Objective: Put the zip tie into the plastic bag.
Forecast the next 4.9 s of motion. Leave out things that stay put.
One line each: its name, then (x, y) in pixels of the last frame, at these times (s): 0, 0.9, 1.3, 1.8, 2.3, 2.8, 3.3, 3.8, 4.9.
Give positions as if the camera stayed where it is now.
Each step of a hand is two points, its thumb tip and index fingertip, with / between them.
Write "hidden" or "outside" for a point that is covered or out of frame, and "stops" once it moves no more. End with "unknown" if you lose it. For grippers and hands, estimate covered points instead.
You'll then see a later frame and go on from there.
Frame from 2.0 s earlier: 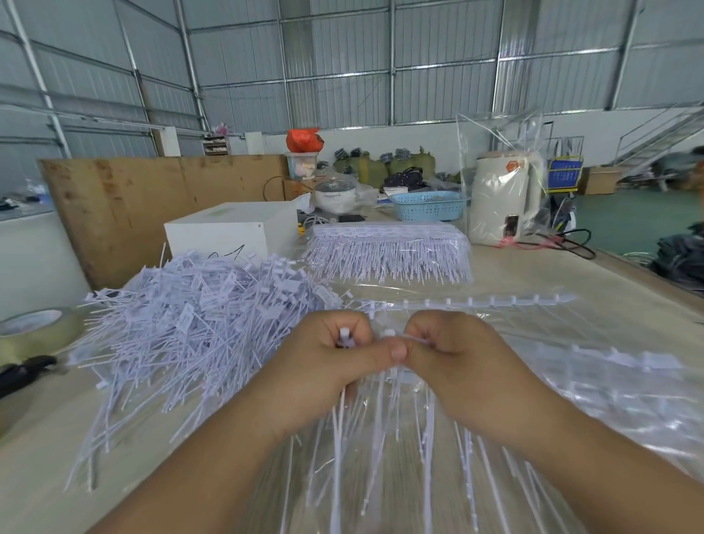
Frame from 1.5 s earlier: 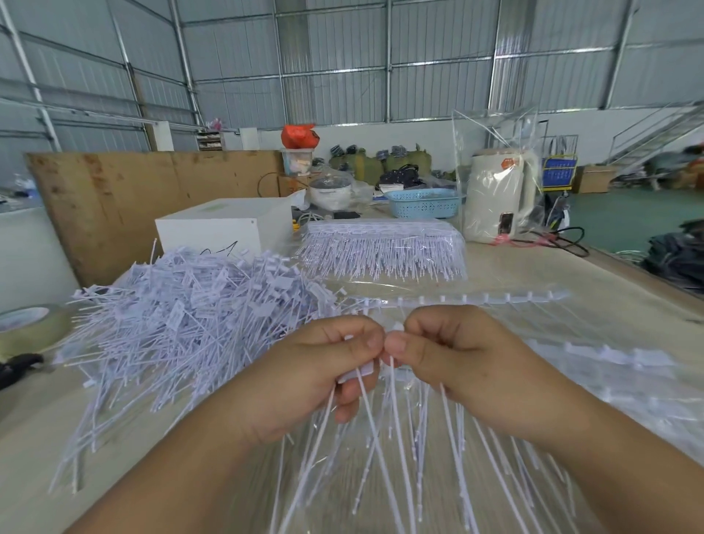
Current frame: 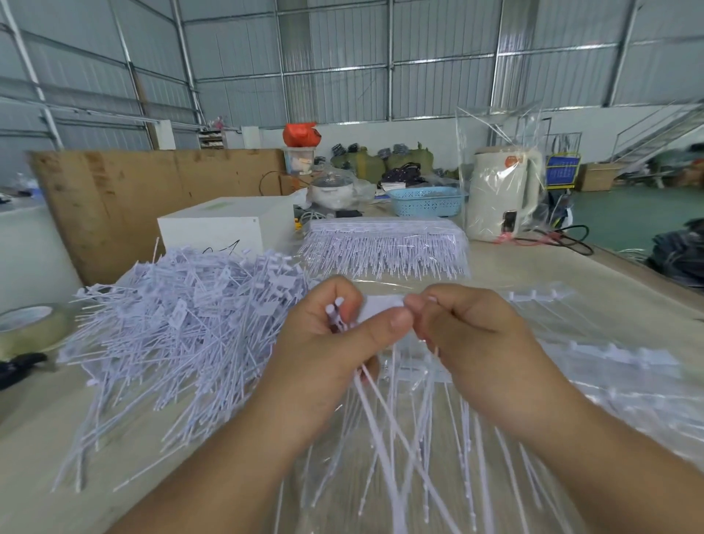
strip of white zip ties: (382, 314) (365, 339) (379, 339) (378, 353) (387, 372) (387, 367) (376, 355) (370, 331) (367, 316)
left hand: (404, 322)/(349, 328) (413, 381)/(392, 339) (384, 326)/(382, 334) (397, 365)/(416, 359) (392, 400)/(431, 391) (398, 361)/(406, 363) (407, 389)/(365, 371) (407, 347)/(374, 348) (392, 326)/(381, 328)
right hand: (402, 296)/(432, 345) (369, 330)/(418, 383) (412, 346)/(377, 313) (398, 393)/(382, 261) (397, 402)/(375, 272) (392, 384)/(436, 381) (389, 366)/(431, 389) (401, 336)/(390, 325) (405, 292)/(434, 325)

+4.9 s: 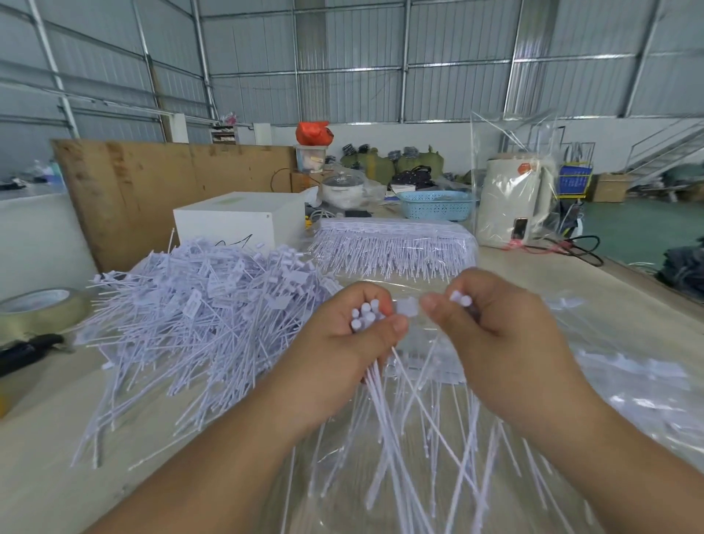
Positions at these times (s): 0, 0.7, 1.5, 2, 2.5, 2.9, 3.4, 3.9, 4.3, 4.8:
strip of white zip ties: (383, 315) (382, 364) (374, 338) (381, 372) (367, 311) (380, 338) (383, 344) (381, 336) (384, 348) (353, 305)
left hand: (407, 325)/(397, 326) (403, 388)/(441, 373) (408, 371)/(401, 357) (385, 420)/(423, 395) (406, 322)/(396, 317) (411, 366)/(427, 344) (416, 378)/(425, 349) (415, 367)/(423, 341) (425, 386)/(435, 342) (382, 320)/(366, 276)
right hand: (421, 293)/(448, 326) (383, 423)/(403, 254) (423, 329)/(441, 322) (383, 419)/(377, 345) (428, 290)/(464, 327) (403, 365)/(400, 295) (417, 348)/(403, 326) (416, 333)/(412, 293) (388, 334)/(384, 350) (330, 418)/(338, 343)

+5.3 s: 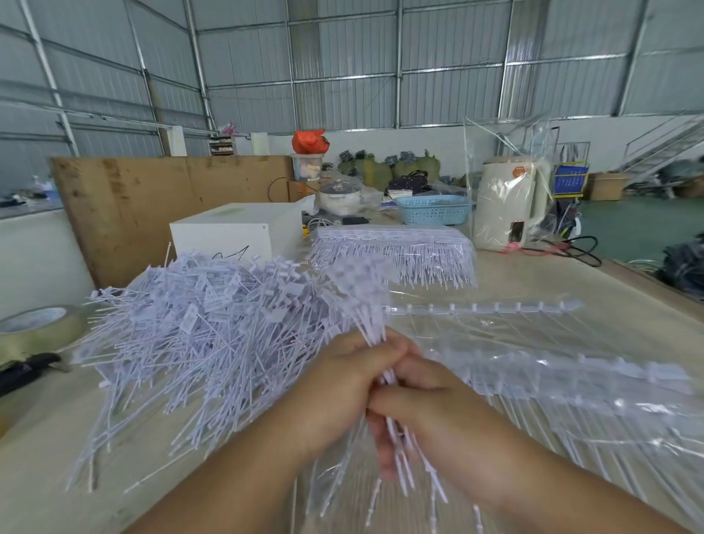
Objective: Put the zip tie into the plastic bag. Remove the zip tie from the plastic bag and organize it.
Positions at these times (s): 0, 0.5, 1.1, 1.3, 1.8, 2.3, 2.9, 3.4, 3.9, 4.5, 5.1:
strip of white zip ties: (363, 299) (258, 294) hidden hidden hidden hidden hidden hidden hidden hidden hidden
strip of white zip ties: (512, 383) (512, 383) (501, 392) (507, 396) (430, 414) (411, 432) (412, 377) (409, 365) (397, 350) (418, 279) (426, 340)
clear plastic bag: (523, 391) (523, 391) (530, 390) (529, 389) (520, 371) (521, 378) (542, 368) (556, 355) (535, 366) stops
left hand: (410, 338)/(425, 365) (275, 317)/(257, 320) (282, 295)/(260, 278) (399, 365)/(403, 344) (359, 380)/(382, 361) (390, 408)/(399, 399) (359, 377)/(382, 360) (372, 332)/(377, 336) (355, 320)/(353, 314) (332, 315)/(328, 314) (345, 335)/(339, 333)
right hand: (366, 399)/(355, 398) (413, 397)/(424, 421) (425, 393)/(406, 391) (434, 393)/(402, 395) (450, 391)/(422, 409) (412, 416)/(409, 425) (405, 364)/(410, 381) (416, 369)/(409, 361) (411, 351)/(447, 381) (464, 312)/(458, 307) (470, 302)/(439, 283)

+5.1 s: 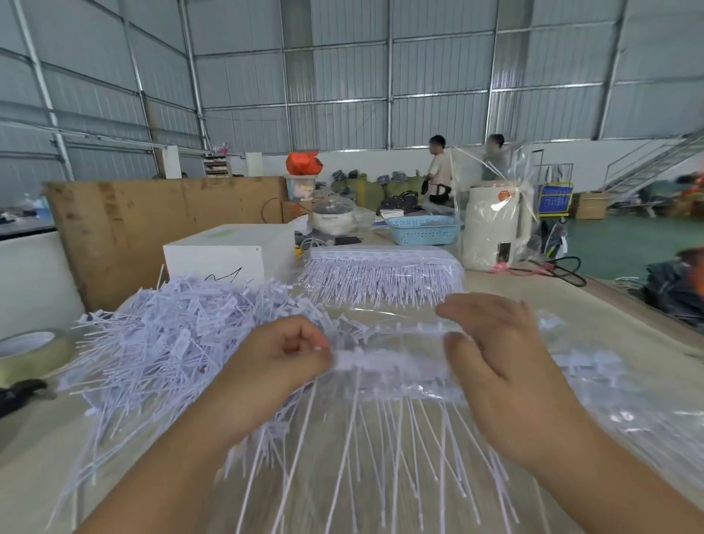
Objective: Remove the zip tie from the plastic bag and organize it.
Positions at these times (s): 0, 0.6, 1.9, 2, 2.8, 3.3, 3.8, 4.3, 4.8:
strip of white zip ties: (412, 366) (390, 398) (383, 354) (380, 378) (384, 373) (384, 386) (399, 397) (379, 436) (379, 375)
left hand: (335, 360)/(329, 358) (383, 413)/(366, 410) (380, 334)/(325, 364) (385, 348)/(353, 382) (364, 312)/(360, 370) (395, 359)/(386, 390) (414, 392)/(428, 395) (403, 406)/(414, 427) (399, 396)/(376, 395)
right hand: (453, 328)/(425, 308) (386, 391)/(414, 421) (380, 338)/(406, 384) (383, 383)/(410, 419) (375, 380)/(391, 420) (379, 417)/(376, 406) (390, 441)/(384, 298) (362, 434)/(354, 390) (375, 395)/(431, 416)

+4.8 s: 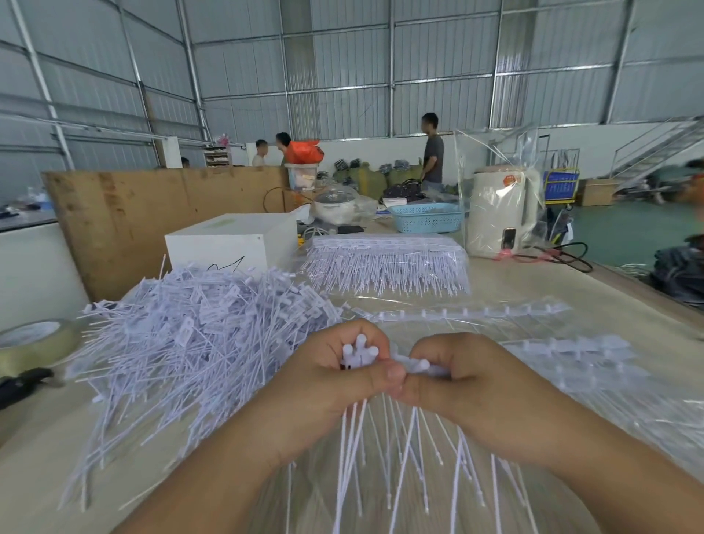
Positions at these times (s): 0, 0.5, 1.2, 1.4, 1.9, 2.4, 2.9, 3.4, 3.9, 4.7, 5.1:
strip of white zip ties: (385, 360) (393, 354) (395, 361) (379, 388) (383, 334) (379, 375) (366, 334) (377, 349) (377, 382) (367, 360) (383, 355)
left hand: (405, 380)/(382, 379) (401, 332)/(362, 366) (405, 342)/(421, 353) (410, 371)/(422, 386) (413, 342)/(373, 346) (393, 396)/(426, 393) (400, 342)/(379, 344) (409, 373)/(415, 345) (399, 404)/(403, 389) (406, 373)/(395, 370) (412, 375)/(405, 350)
right hand: (381, 380)/(437, 400) (372, 359)/(404, 384) (384, 380)/(379, 334) (379, 409)/(408, 387) (400, 327)/(439, 368) (382, 415)/(378, 335) (392, 341)/(435, 374) (396, 371)/(386, 321) (401, 402)/(428, 424) (375, 377)/(381, 324) (393, 351)/(394, 332)

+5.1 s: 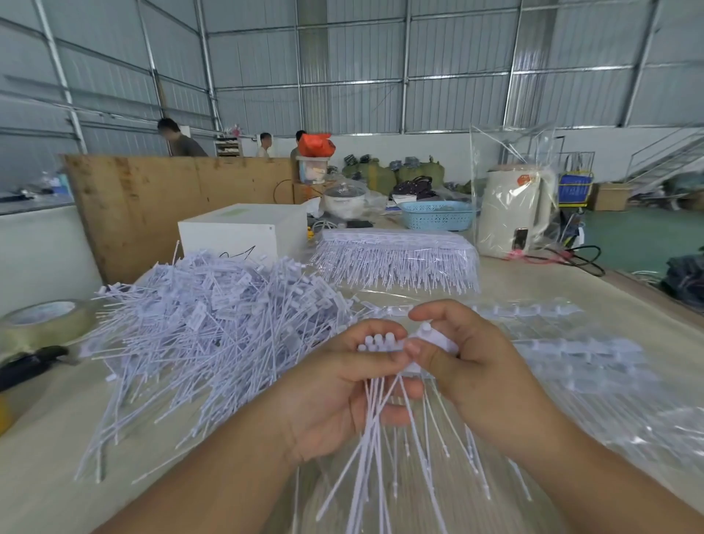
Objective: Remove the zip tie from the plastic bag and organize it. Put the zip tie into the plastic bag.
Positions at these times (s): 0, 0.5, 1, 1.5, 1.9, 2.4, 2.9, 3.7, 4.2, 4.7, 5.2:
strip of white zip ties: (394, 346) (359, 292) (298, 277) hidden hidden hidden hidden hidden hidden hidden hidden
strip of white zip ties: (539, 380) (539, 380) (539, 380) (539, 380) (497, 383) (416, 408) (404, 392) (408, 371) (398, 364) (407, 366) (411, 373)
clear plastic bag: (539, 380) (539, 380) (539, 380) (521, 388) (513, 386) (519, 387) (522, 383) (553, 376) (560, 372) (558, 369) (553, 361)
left hand: (423, 366)/(417, 341) (381, 314)/(353, 241) (300, 296)/(307, 306) (337, 326)/(327, 283) (342, 335)/(340, 290) (327, 312)/(327, 317) (336, 337)/(327, 324) (369, 370)/(393, 361) (363, 376)/(369, 359) (354, 341)/(368, 329) (392, 360)/(383, 361)
right hand: (404, 343)/(406, 323) (330, 416)/(324, 368) (367, 423)/(366, 398) (380, 423)/(389, 412) (426, 404)/(406, 392) (434, 397)/(412, 399) (425, 382)/(398, 380) (436, 366)/(420, 375) (433, 352)/(422, 367) (414, 359)/(407, 357) (417, 361)/(448, 390)

